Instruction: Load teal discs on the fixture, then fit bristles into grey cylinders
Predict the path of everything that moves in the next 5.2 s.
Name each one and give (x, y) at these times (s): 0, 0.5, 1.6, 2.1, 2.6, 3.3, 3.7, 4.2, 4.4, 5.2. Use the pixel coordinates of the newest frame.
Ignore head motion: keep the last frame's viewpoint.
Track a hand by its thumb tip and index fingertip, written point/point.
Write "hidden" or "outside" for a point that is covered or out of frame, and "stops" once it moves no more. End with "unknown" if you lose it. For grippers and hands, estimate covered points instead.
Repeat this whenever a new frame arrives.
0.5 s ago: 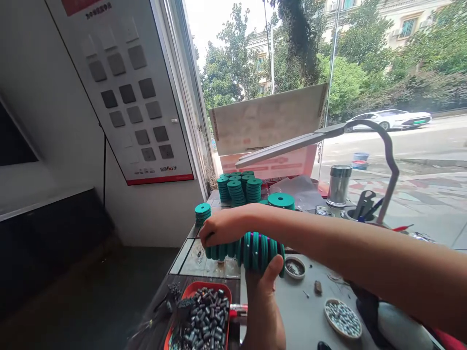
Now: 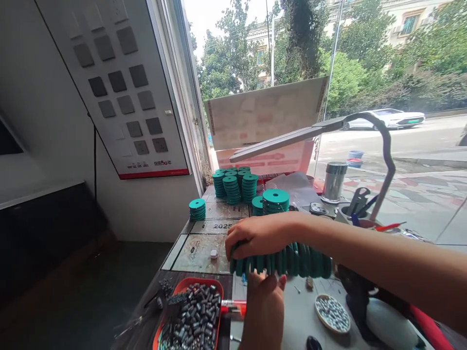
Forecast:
stack of teal discs: (281, 262) (307, 256) (308, 249) (308, 249) (308, 249) (308, 249) (308, 249) (308, 249) (308, 249) (305, 240)
black round knob nut: (314, 344) (314, 344) (314, 344) (239, 254) (253, 248) (253, 244) (251, 240) (252, 238) (254, 243) hidden
black crank handle of the winding fixture: hidden hidden hidden hidden hidden (433, 244) outside hidden hidden hidden
right hand: (236, 258)/(231, 264) (256, 258)/(249, 255) outside/(433, 256) unknown

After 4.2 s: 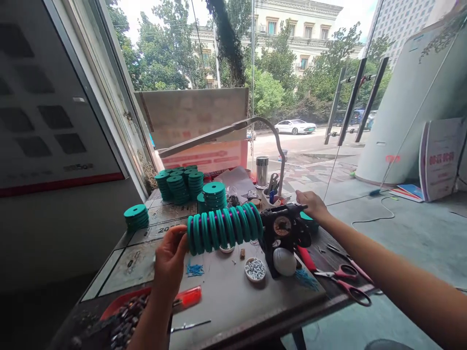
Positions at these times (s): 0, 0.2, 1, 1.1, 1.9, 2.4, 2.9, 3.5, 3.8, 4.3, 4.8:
stack of teal discs: (224, 227) (224, 227) (226, 225) (224, 227) (223, 228) (224, 224) (224, 230) (216, 234) (222, 235) (219, 234) (216, 234)
left hand: (190, 234)/(189, 230) (187, 234)/(189, 230) (253, 242)/(243, 212) (250, 242)/(239, 205) (249, 238)/(241, 204) (262, 241)/(247, 211) (200, 219)/(190, 198) (201, 244)/(191, 220) (227, 250)/(218, 213) (210, 251)/(193, 210) unknown

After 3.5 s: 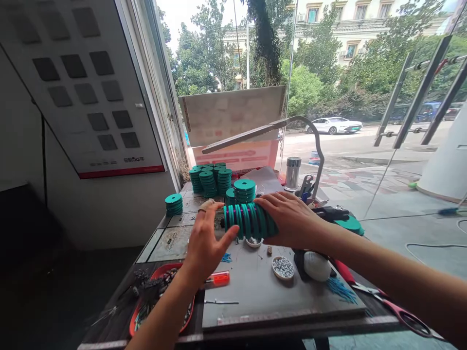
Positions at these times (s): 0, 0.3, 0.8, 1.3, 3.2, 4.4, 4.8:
left hand: (237, 226)/(227, 206) (259, 237)/(251, 203) (245, 233)/(230, 197) unknown
right hand: (265, 240)/(254, 206) (262, 238)/(255, 208) (265, 245)/(254, 197) (255, 235)/(246, 206) (259, 235)/(247, 207) (258, 231)/(246, 204) (256, 236)/(247, 209)

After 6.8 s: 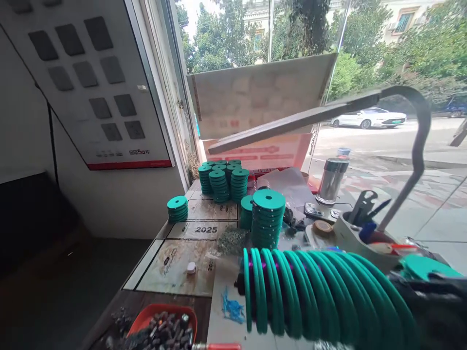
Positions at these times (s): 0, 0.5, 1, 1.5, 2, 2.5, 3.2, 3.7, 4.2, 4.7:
stack of teal discs: (321, 297) (321, 297) (321, 297) (306, 298) (307, 304) (314, 294) (304, 276) (307, 280) stops

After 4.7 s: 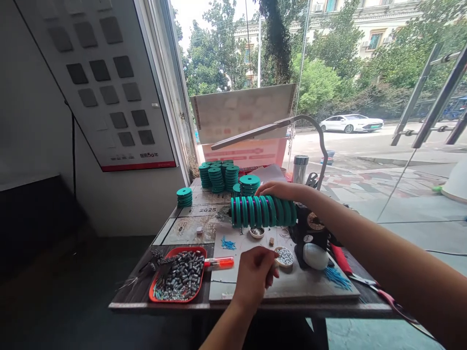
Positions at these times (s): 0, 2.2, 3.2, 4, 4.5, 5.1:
left hand: (276, 248)/(277, 258) (249, 206)/(258, 207) (263, 235)/(264, 230) (255, 213)/(262, 211) (247, 241)/(251, 230) (279, 231)/(279, 235)
right hand: (254, 193)/(255, 199) (263, 218)/(262, 219) (281, 195)/(279, 195) (251, 187)/(263, 191) (260, 203)/(260, 208) (265, 207)/(265, 213)

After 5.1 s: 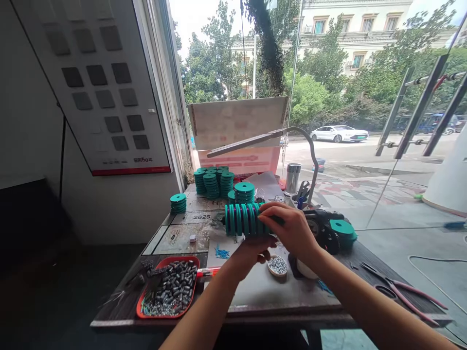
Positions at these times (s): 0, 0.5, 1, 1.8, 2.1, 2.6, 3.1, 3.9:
left hand: (274, 239)/(274, 244) (278, 242)/(282, 264) (275, 258)/(277, 284) (270, 231)/(276, 241) (272, 226)/(271, 241) (273, 211)/(271, 213) (273, 210)/(271, 210) (278, 230)/(275, 244)
right hand: (260, 215)/(260, 222) (266, 233)/(266, 237) (268, 238)/(263, 246) (262, 249)/(260, 255) (289, 264)/(281, 271) (287, 257)/(276, 252) (273, 236)/(270, 227) (289, 253)/(279, 263)

